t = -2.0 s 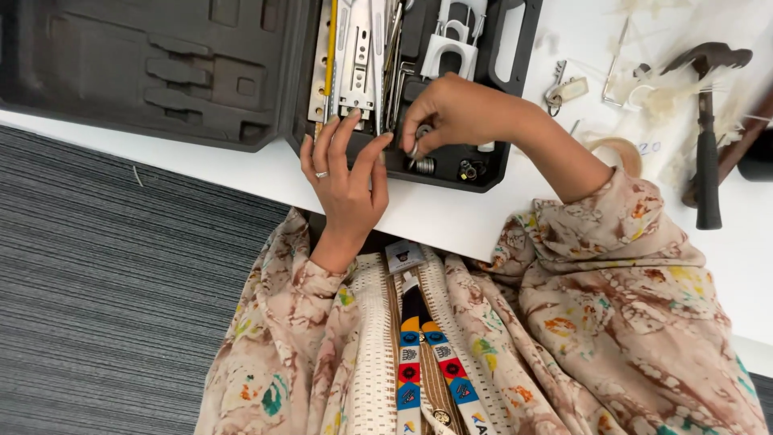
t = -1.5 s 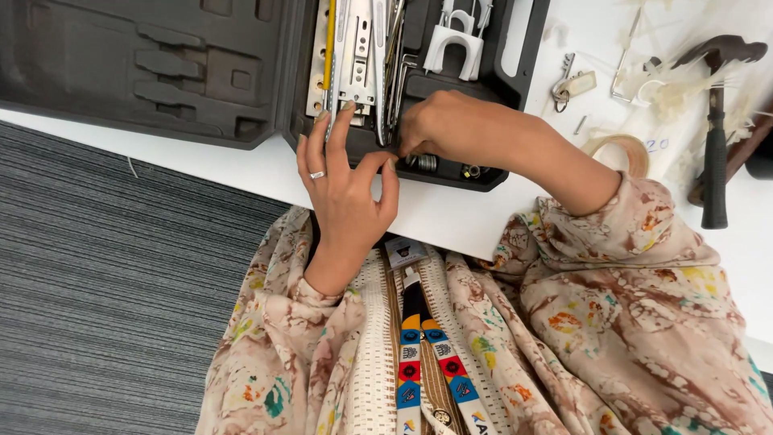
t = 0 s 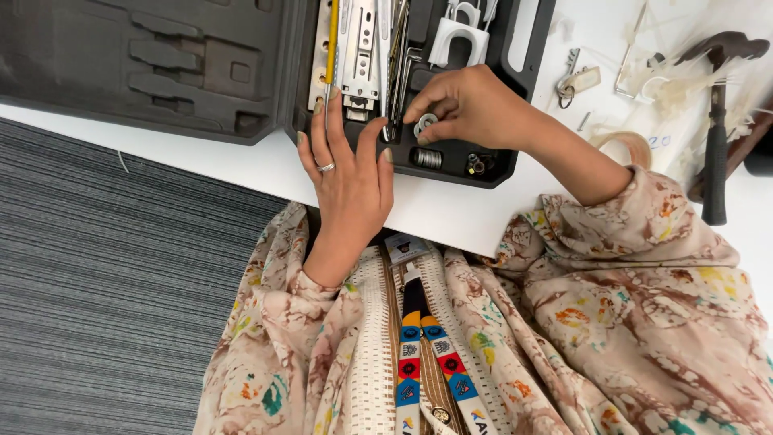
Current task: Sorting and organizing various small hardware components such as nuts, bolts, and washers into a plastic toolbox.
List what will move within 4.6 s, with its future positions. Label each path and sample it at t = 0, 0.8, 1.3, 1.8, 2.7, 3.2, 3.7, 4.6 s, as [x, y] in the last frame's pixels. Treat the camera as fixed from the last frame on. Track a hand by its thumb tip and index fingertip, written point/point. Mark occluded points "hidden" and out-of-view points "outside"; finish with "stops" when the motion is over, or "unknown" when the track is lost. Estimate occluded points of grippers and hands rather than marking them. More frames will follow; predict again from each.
left hand: [385, 154]/[378, 123] [387, 152]/[378, 120] [384, 154]/[376, 122] [378, 148]/[380, 110] [392, 148]/[402, 110] [392, 146]/[409, 113] [398, 147]/[413, 114] [435, 155]/[445, 134]
right hand: [423, 138]/[409, 119] [418, 162]/[408, 156] [418, 161]/[408, 156] [409, 155]/[402, 144] [413, 169]/[403, 158] [428, 180]/[421, 174] [426, 183]/[417, 178] [591, 109]/[600, 89]

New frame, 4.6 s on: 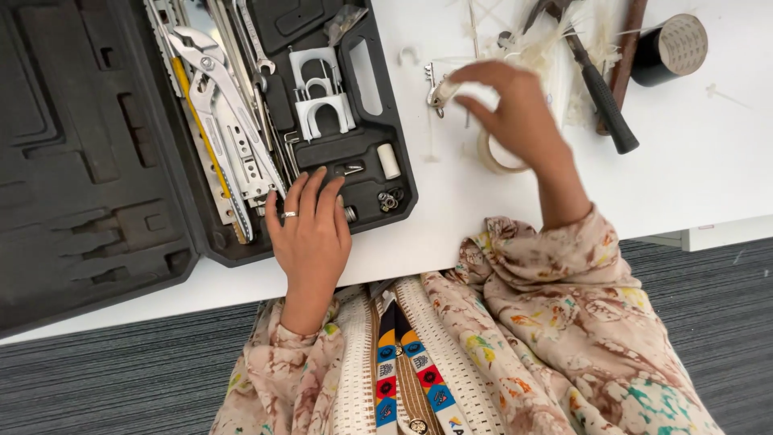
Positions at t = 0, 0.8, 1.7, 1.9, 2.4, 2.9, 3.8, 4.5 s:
left hand: [336, 201]/[336, 180] [322, 215]/[331, 181] [287, 217]/[264, 172] [287, 214]/[265, 173] [293, 216]/[277, 171] [291, 216]/[286, 169] [295, 213]/[294, 170] [296, 215]/[296, 169]
right hand: [456, 100]/[453, 81] [493, 35]/[499, 31] [337, 218]/[320, 215] [340, 216]/[328, 215] [343, 212]/[324, 211] [351, 214]/[336, 216] [342, 216]/[328, 213] [348, 215]/[333, 214]

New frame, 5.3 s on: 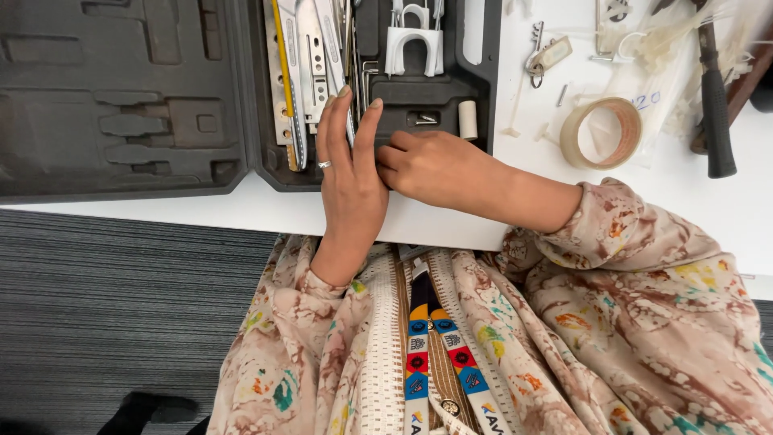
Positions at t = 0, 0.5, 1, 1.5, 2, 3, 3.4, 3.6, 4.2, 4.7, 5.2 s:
left hand: [360, 152]/[377, 102] [357, 153]/[377, 105] [360, 151]/[381, 107] [364, 154]/[386, 108] [397, 166]/[391, 133] [401, 166]/[382, 138] [397, 165]/[382, 134] [393, 163]/[383, 128] [385, 167]/[373, 122] [384, 159]/[372, 124] [380, 122]/[351, 95]
right hand: [409, 178]/[399, 171] [412, 175]/[391, 165] [416, 175]/[403, 169] [410, 168]/[394, 164] [418, 140]/[399, 144] [429, 164]/[408, 149] [429, 166]/[406, 153] [426, 169]/[404, 154] [416, 169]/[403, 151] [423, 155]/[408, 140] [428, 164]/[406, 155]

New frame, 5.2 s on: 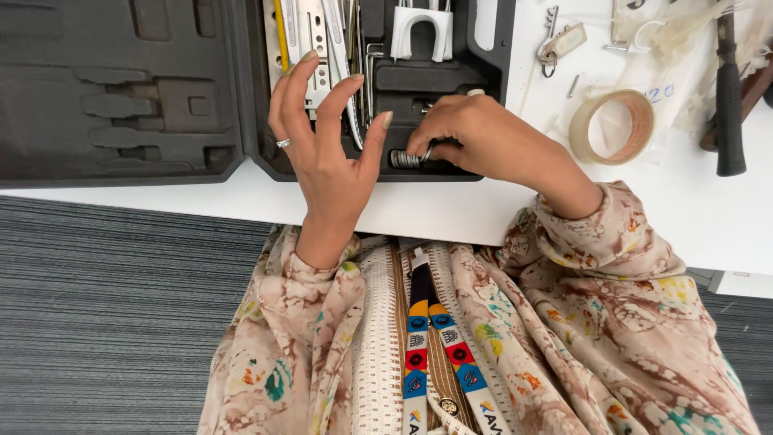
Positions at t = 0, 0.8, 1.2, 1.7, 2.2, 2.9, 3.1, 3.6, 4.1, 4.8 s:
long silver hex key: [612, 14] [612, 14] [612, 14] [612, 14] [612, 14] [612, 14] [612, 14] outside outside hidden
left hand: [388, 112]/[359, 82] [364, 109]/[359, 82] [369, 111]/[360, 81] [383, 114]/[360, 77] [397, 119]/[365, 72] [401, 121]/[364, 68] [401, 122]/[361, 67] [401, 125]/[362, 68] [399, 119]/[362, 65] [397, 119]/[346, 58]
right hand: [434, 158]/[412, 148] [431, 166]/[418, 154] [436, 170]/[419, 151] [427, 171]/[411, 158] [567, 108]/[566, 70] outside outside outside outside outside

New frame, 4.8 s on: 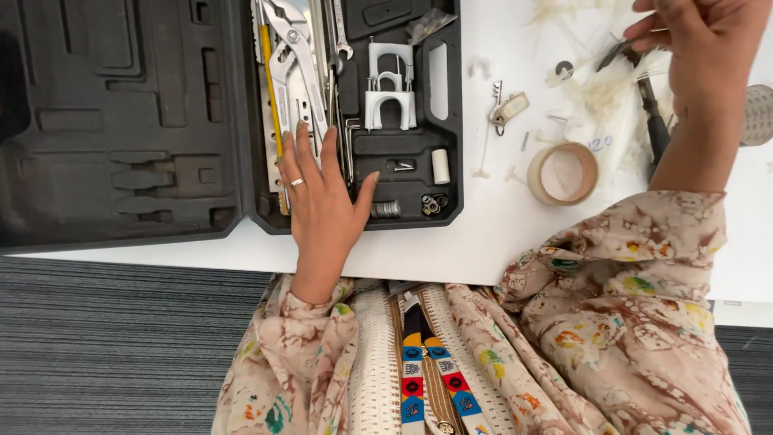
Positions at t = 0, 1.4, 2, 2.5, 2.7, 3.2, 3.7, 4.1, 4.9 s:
long silver hex key: hidden [354, 147] [349, 157] [350, 158] [350, 160] [345, 162] [345, 162] [344, 163] [341, 170]
left hand: [373, 174]/[328, 130] [341, 167]/[327, 134] [335, 165]/[327, 136] [342, 167]/[329, 137] [333, 166]/[329, 137] [330, 167]/[325, 136] [331, 167]/[324, 136] [339, 167]/[327, 135] [333, 166]/[321, 134]
right hand: outside [381, 185]/[358, 164] [372, 180]/[351, 160] [363, 195]/[357, 166] [363, 197]/[360, 166] [367, 211]/[362, 172] [364, 209]/[368, 196] [377, 116]/[371, 113] [366, 129]/[369, 127]

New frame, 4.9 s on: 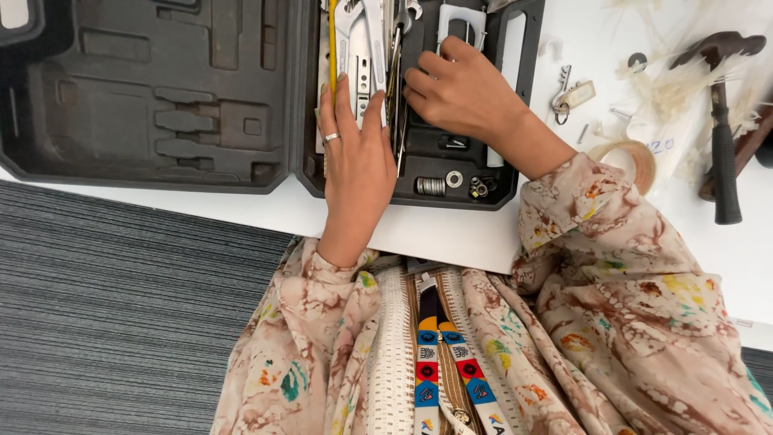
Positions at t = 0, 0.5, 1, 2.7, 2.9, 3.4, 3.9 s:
silver adjustable pliers: [359, 16] [359, 16] [370, 13] [287, 34] [301, 32] [326, 14] [337, 11]
long silver hex key: [402, 133] [398, 122] [449, 36] hidden hidden hidden hidden
left hand: [382, 131]/[376, 94] [371, 139]/[377, 92] [351, 67]/[345, 42] [307, 53]/[283, 47] [315, 52]/[286, 41] [321, 44]/[297, 45] [329, 48]/[304, 47]
right hand: [422, 96]/[426, 94] [430, 90]/[421, 79] [523, 30]/[515, 30] unknown

